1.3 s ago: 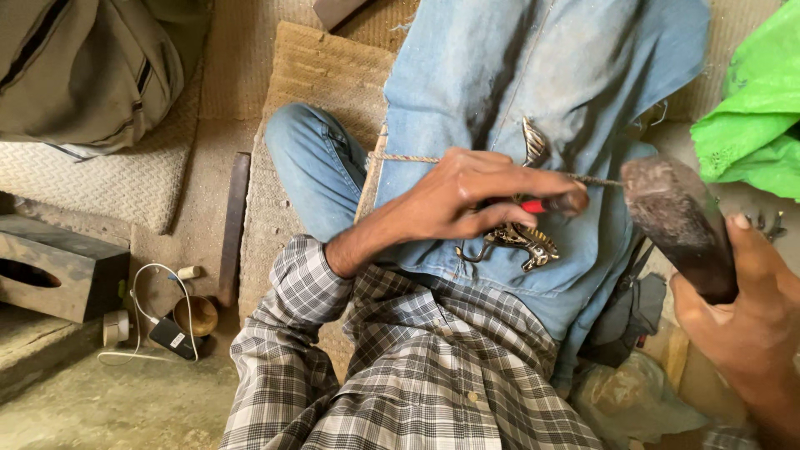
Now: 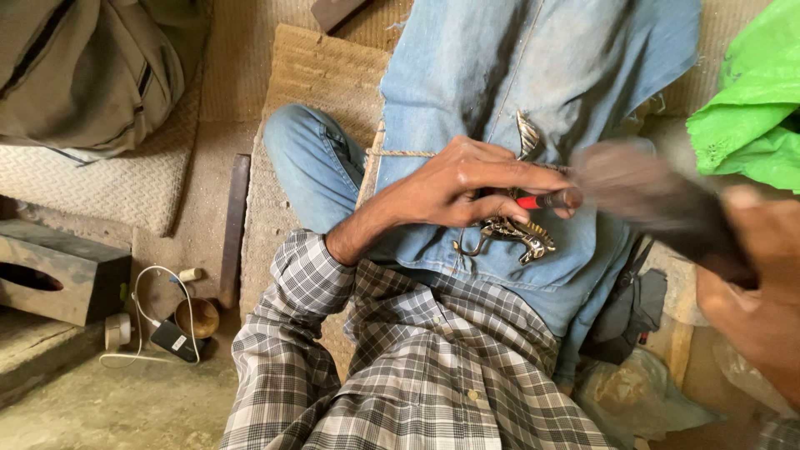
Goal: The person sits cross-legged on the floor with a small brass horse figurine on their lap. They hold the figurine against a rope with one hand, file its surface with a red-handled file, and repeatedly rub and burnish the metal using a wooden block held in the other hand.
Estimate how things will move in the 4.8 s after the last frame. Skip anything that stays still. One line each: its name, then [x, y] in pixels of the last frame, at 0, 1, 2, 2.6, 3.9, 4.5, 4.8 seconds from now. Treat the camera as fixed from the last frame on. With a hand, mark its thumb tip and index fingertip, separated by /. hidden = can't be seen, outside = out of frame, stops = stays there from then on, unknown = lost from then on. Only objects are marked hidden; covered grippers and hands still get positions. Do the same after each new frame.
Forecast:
dark wooden block: [662, 209] [665, 206] [689, 184] [646, 192] [653, 334] [675, 345] [708, 381]
red-handled file: [535, 201] [534, 201] [537, 182] [537, 190] [552, 247] [557, 235] [557, 239]
left hand: [524, 220]/[563, 181] [524, 219]/[566, 179] [530, 205]/[559, 150] [534, 205]/[568, 164] [524, 256]/[589, 259] [538, 255]/[604, 236] [536, 254]/[599, 237]
right hand: [713, 255]/[745, 210] [707, 264]/[728, 227] [713, 248]/[726, 215] [700, 248]/[704, 190] [640, 327]/[681, 333] [626, 322]/[696, 331] [646, 340]/[677, 346]

